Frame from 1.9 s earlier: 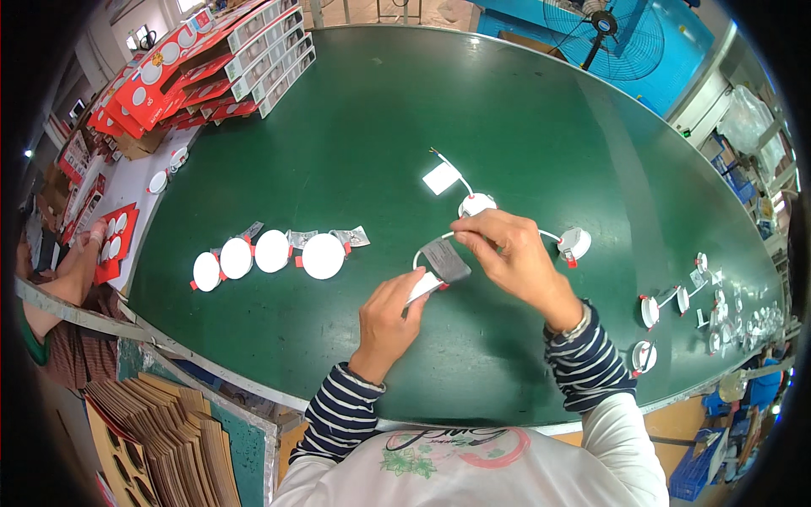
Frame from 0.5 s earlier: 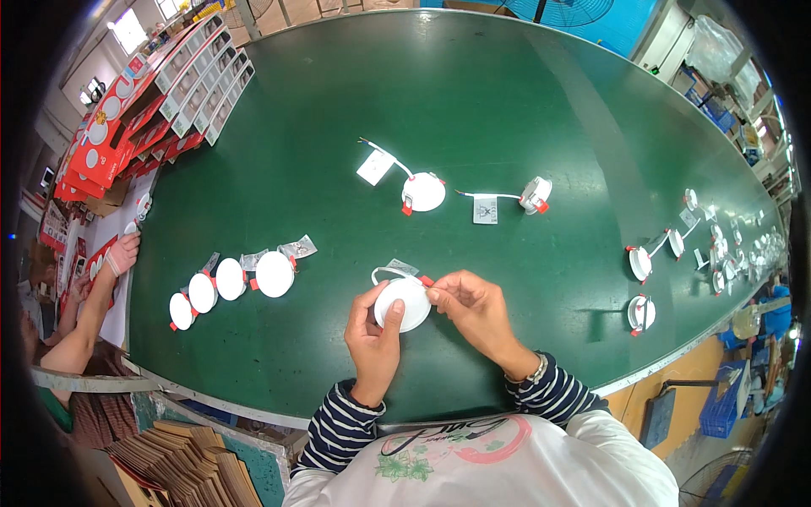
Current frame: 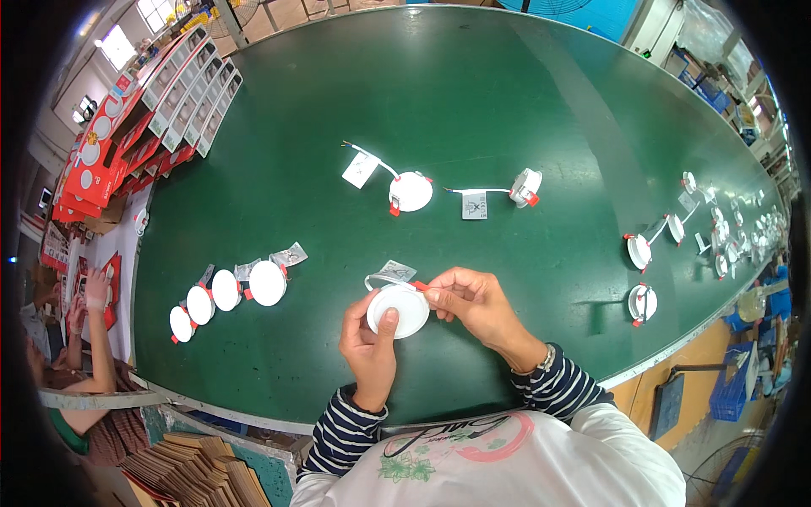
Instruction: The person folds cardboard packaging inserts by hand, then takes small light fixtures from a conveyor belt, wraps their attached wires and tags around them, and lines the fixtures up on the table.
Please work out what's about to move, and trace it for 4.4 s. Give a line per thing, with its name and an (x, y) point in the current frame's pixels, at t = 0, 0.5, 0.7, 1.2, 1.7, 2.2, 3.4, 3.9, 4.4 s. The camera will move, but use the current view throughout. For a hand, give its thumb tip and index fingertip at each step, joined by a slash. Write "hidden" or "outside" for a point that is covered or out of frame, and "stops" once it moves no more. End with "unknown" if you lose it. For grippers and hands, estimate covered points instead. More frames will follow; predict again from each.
white round downlight with red clips: (397, 311) (407, 322) (415, 335) (326, 286) (299, 292) stops
white round downlight with red clips: (411, 191) (411, 191) (411, 191) (411, 191) (404, 207) (402, 266) (457, 312) (458, 318) (461, 326)
left hand: (393, 312)/(378, 292) (393, 313)/(398, 293) (396, 324)/(409, 301) (318, 279)/(311, 275) (353, 294)/(339, 274) (402, 289)/(395, 262) (455, 314)/(435, 295) (451, 314)/(437, 294) (445, 314)/(453, 296)
right hand: (429, 291)/(425, 290) (436, 303)/(430, 304) (433, 316)/(427, 319) (421, 217)/(420, 222) (341, 189)/(344, 179) (438, 277)/(426, 274) (483, 293)/(480, 288) (483, 296)/(478, 294) (483, 308)/(478, 311)

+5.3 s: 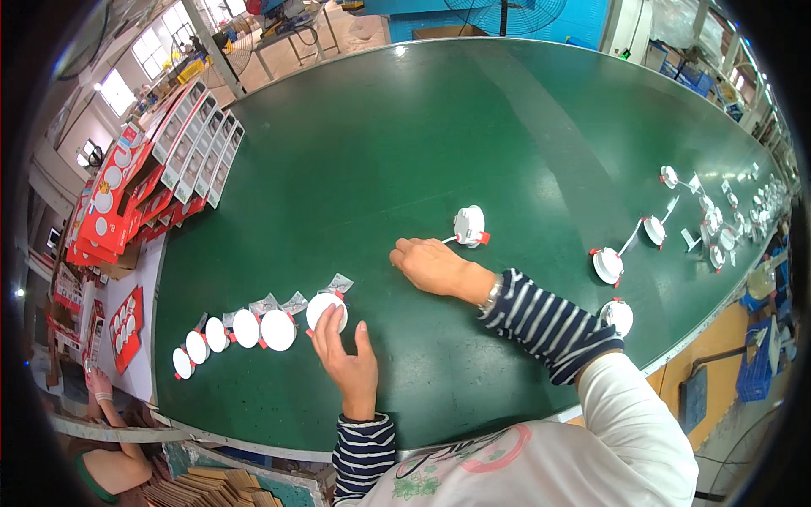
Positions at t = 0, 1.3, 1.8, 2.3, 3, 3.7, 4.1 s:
white round downlight with red clips: (470, 226) (453, 336) (464, 340) (472, 344) (488, 362) (438, 314) (431, 312)
white round downlight with red clips: (617, 317) (617, 317) (617, 317) (617, 317) (617, 317) (616, 319) (571, 299)
left hand: (360, 327)/(340, 307) (442, 330)/(431, 320) (447, 338)/(438, 321) (450, 341)/(447, 326) (445, 354)/(463, 339) (427, 320)/(413, 296) (516, 345)/(522, 316)
right hand: (400, 267)/(401, 260) (467, 331)/(463, 326) (478, 320)/(475, 322) (481, 324)/(479, 328) (486, 348)/(487, 357) (591, 315)/(605, 302) (581, 325)/(574, 312)

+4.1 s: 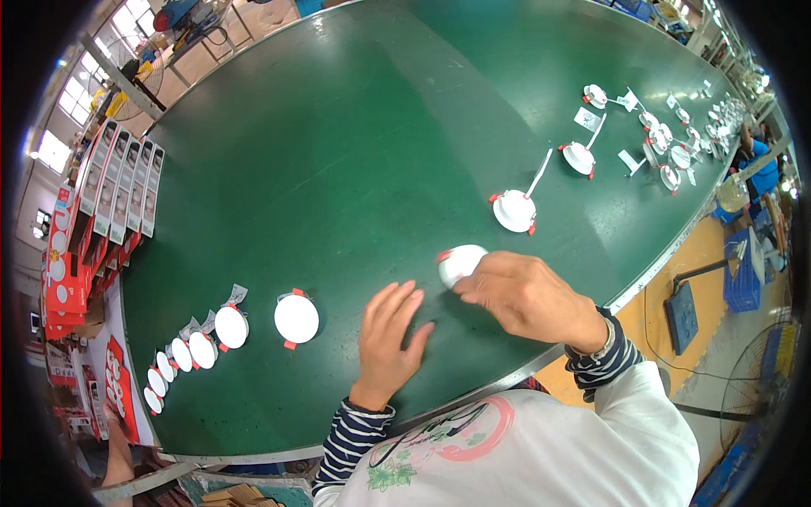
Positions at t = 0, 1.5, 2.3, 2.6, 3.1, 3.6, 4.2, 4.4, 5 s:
white round downlight with red clips: (464, 266) (425, 319) (339, 287) (321, 285) (325, 280) stops
white round downlight with red clips: (514, 210) (514, 210) (514, 210) (509, 219) (446, 294) (434, 291) (425, 299) (429, 299) (449, 299)
left hand: (423, 321)/(416, 292) (416, 324)/(408, 299) (326, 299)/(310, 289) (334, 302)/(306, 286) (456, 311)/(439, 263) (453, 313)/(432, 268) (421, 293)/(383, 270) (417, 290)/(394, 273) (438, 298)/(422, 280)
right hand: (482, 294)/(470, 281) (445, 293)/(444, 290) (523, 171)/(528, 169) (542, 145)/(540, 154) (474, 244)/(472, 246) (473, 246)/(474, 246) (458, 265)/(456, 260) (458, 275)/(456, 269) (470, 270)/(466, 270)

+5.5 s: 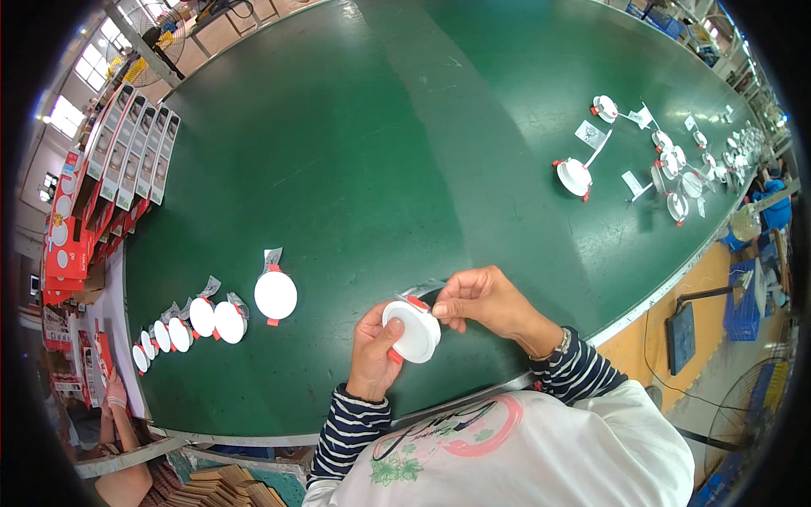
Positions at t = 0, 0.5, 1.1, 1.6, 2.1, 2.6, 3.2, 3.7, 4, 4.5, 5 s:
white round downlight with red clips: (411, 330) (398, 304) (304, 273) stops
white round downlight with red clips: (573, 176) (573, 176) (565, 180) (433, 279) (444, 305) (467, 317) (450, 291) (461, 294) (469, 304) (455, 281) (343, 243)
left hand: (395, 317)/(404, 299) (377, 293)/(384, 276) (332, 290)/(310, 272) (448, 299)/(427, 264) (441, 313)/(433, 268) (462, 327)/(465, 276) (443, 290)/(422, 270) (445, 294)/(428, 274) (449, 297)/(448, 280) (437, 277)/(440, 262) (355, 271)/(322, 251)
right hand: (434, 303)/(434, 305) (444, 270)/(445, 282) (580, 154)/(575, 162) (438, 253)/(439, 259) (457, 253)/(453, 224) (476, 261)/(480, 257) (476, 264)/(474, 259) (482, 270)/(481, 277) (489, 281)/(489, 285) (488, 261)/(485, 270) (640, 178)/(645, 180)

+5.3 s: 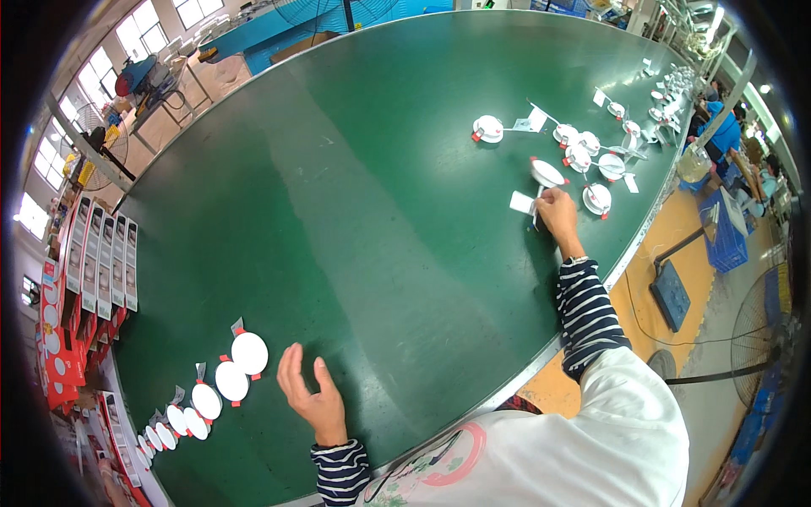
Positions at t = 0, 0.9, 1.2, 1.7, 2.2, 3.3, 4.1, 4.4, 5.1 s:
white round downlight with red clips: (546, 174) (382, 315) (383, 355) (366, 355) (371, 354) (390, 346) (268, 328) stops
white round downlight with red clips: (597, 199) (597, 199) (597, 199) (597, 199) (597, 199) (597, 199) (594, 198) (503, 246) (452, 332)
left hand: (313, 363)/(295, 348) (384, 357)/(365, 335) (390, 360)/(379, 343) (376, 352)/(353, 352) (370, 351)/(348, 340) (379, 347)/(386, 328) (329, 346)/(307, 329) (401, 341)/(389, 317) (438, 349)/(447, 328)
right hand: (536, 199)/(542, 198) (423, 296)/(419, 290) (402, 321)/(393, 311) (404, 302)/(399, 297) (399, 333)/(395, 331) (413, 325)/(416, 337) (584, 199)/(592, 183) (517, 229)/(509, 229) (449, 268)/(434, 250)

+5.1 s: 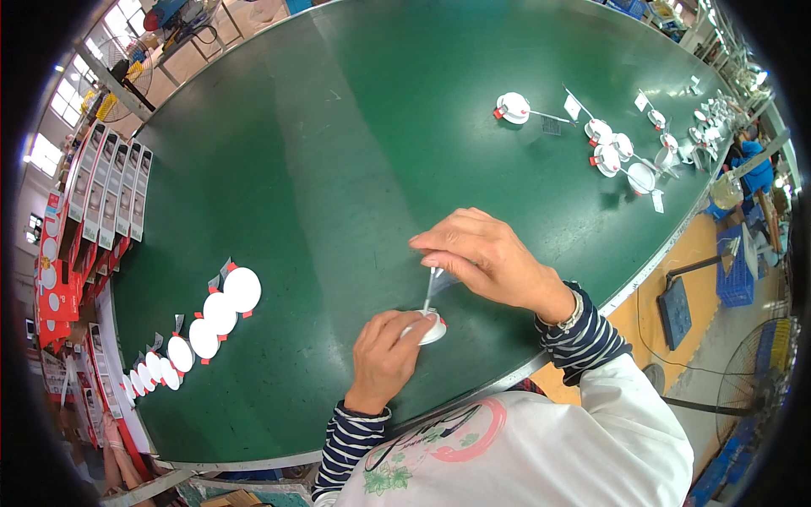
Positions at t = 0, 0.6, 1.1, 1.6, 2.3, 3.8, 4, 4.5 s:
white round downlight with red clips: (427, 327) (395, 315) (405, 317) (415, 320) (420, 305) (278, 278) stops
white round downlight with red clips: (512, 108) (512, 108) (512, 108) (512, 108) (512, 108) (418, 289) (423, 294) (430, 301)
left hand: (415, 335)/(427, 317) (393, 316)/(368, 302) (397, 318)/(373, 305) (405, 322)/(385, 305) (394, 309)/(404, 288) (416, 290)/(418, 268) (429, 289)/(415, 269) (428, 289)/(413, 280)
right hand: (435, 258)/(422, 235) (424, 295)/(420, 290) (425, 290)/(423, 292) (434, 293)/(430, 298) (434, 278)/(439, 291) (461, 257)/(458, 249) (466, 250)/(461, 250) (456, 279)/(451, 278)

